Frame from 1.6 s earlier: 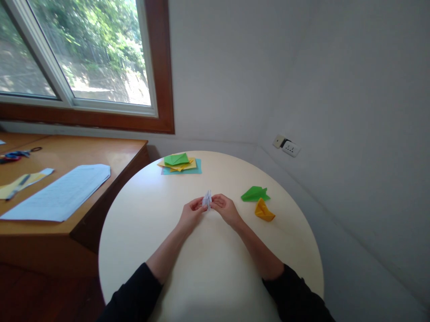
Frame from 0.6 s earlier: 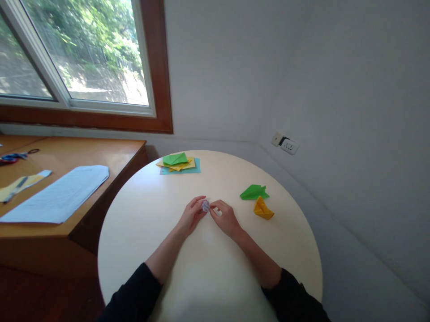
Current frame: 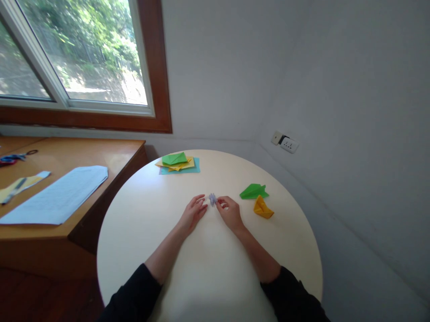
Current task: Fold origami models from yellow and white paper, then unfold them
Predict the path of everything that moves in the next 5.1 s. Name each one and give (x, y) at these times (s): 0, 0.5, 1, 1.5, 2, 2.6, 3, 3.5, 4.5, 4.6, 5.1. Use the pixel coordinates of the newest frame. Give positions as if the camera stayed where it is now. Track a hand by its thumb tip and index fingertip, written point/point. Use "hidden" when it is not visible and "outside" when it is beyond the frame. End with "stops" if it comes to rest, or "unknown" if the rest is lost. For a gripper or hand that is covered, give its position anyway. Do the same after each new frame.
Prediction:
small white origami model: (212, 199) (231, 186) stops
left hand: (203, 201)/(204, 196) (201, 199)/(202, 197) (201, 199)/(200, 199) (200, 240)/(199, 213) (197, 274)/(199, 231) (196, 258)/(199, 232) (195, 258)/(197, 231) (193, 256)/(197, 232) (197, 254)/(200, 231) (195, 253)/(199, 232) (194, 265)/(198, 231)
right hand: (217, 201)/(216, 201) (232, 188)/(232, 190) (232, 193)/(233, 197) (230, 255)/(220, 219) (242, 263)/(220, 230) (232, 247)/(221, 232) (233, 244)/(220, 231) (234, 242)/(220, 231) (233, 243)/(220, 229) (234, 242)/(220, 229) (237, 253)/(220, 227)

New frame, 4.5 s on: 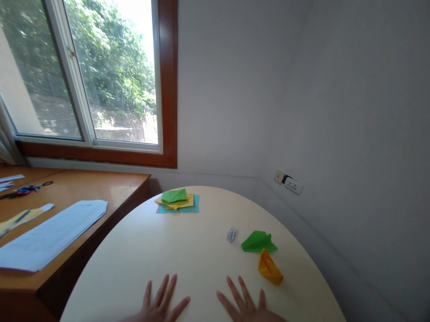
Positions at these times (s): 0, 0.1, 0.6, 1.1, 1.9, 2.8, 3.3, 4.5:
right hand: (235, 321)/(217, 295) (236, 319)/(218, 295) outside/(217, 291) outside/(220, 292) outside/(217, 301) outside/(218, 300) outside/(218, 301) outside/(218, 303)

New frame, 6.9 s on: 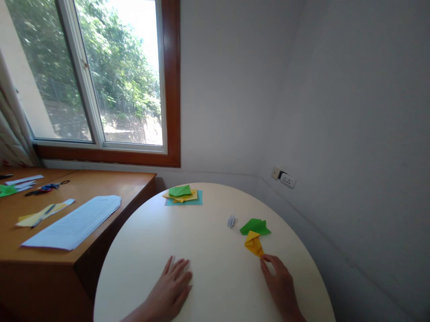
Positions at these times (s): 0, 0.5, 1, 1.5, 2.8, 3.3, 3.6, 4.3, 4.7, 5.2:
yellow origami paper boat: (254, 244) (210, 244) (196, 226) (199, 231) (202, 235) (202, 234) (201, 235) (200, 238) stops
left hand: (186, 287)/(193, 276) (205, 254)/(200, 227) (196, 223)/(198, 226) (199, 226)/(199, 231) (204, 230)/(206, 235) (209, 233)/(205, 229) (205, 231)/(202, 227) (199, 226)/(197, 233) (196, 224)/(196, 233) (197, 224)/(202, 231)
right hand: (262, 260)/(262, 258) (222, 257)/(218, 258) (202, 237)/(199, 237) (206, 232)/(204, 234) (206, 234)/(207, 233) (205, 235)/(205, 235) (204, 233)/(205, 235) (204, 236)/(204, 232) (204, 239)/(200, 236) (204, 237)/(200, 230)

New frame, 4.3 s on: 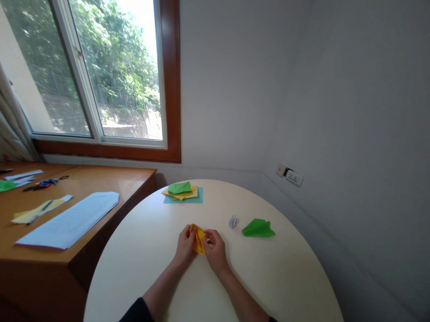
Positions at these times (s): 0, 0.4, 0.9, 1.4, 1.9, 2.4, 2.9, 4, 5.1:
left hand: (198, 227)/(196, 234) (195, 224)/(195, 234) (196, 225)/(201, 232) (198, 228)/(201, 232) (201, 230)/(200, 229) (208, 238)/(201, 222) (206, 238)/(201, 222) (199, 237)/(201, 237) (193, 226)/(189, 224)
right hand: (204, 238)/(203, 233) (203, 240)/(199, 237) (203, 238)/(199, 231) (199, 241)/(199, 230) (205, 236)/(208, 230) (205, 234)/(209, 229) (210, 232)/(211, 231) (205, 239)/(206, 230) (205, 233)/(204, 234)

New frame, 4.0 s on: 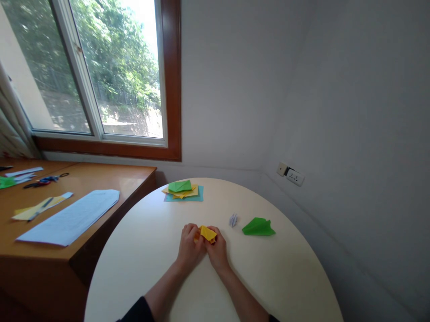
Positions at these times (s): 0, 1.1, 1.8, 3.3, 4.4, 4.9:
yellow origami paper boat: (206, 234) (199, 230) (201, 228) (205, 224) (201, 222) (197, 223)
left hand: (199, 236)/(201, 236) (193, 224)/(189, 222) (201, 230)/(203, 231) (203, 231)/(202, 223) (196, 224)/(199, 225) (197, 227)/(196, 226)
right hand: (205, 238)/(206, 229) (206, 231)/(205, 233) (204, 235)/(204, 229) (214, 227)/(211, 231) (208, 229)/(210, 232) (202, 235)/(202, 236)

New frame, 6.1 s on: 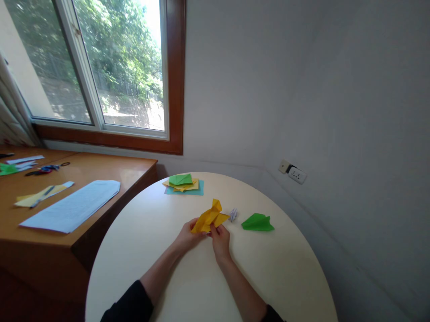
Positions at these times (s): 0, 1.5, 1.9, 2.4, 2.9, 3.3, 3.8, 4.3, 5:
yellow origami paper boat: (210, 217) (206, 217) (206, 219) (207, 219) (208, 219) (208, 218) (202, 218) (198, 218) (192, 216)
left hand: (208, 233)/(209, 222) (207, 231)/(209, 225) (205, 231)/(209, 226) (208, 236)/(212, 226) (208, 240)/(213, 225) (206, 230)/(205, 218) (202, 225)/(200, 222) (198, 222)/(195, 222) (189, 217)/(188, 216)
right hand: (212, 221)/(209, 224) (206, 231)/(198, 225) (202, 230)/(199, 226) (202, 231)/(199, 229) (202, 233)/(199, 231) (201, 233)/(199, 232) (202, 234)/(198, 234) (201, 234)/(197, 233) (207, 232)/(203, 229)

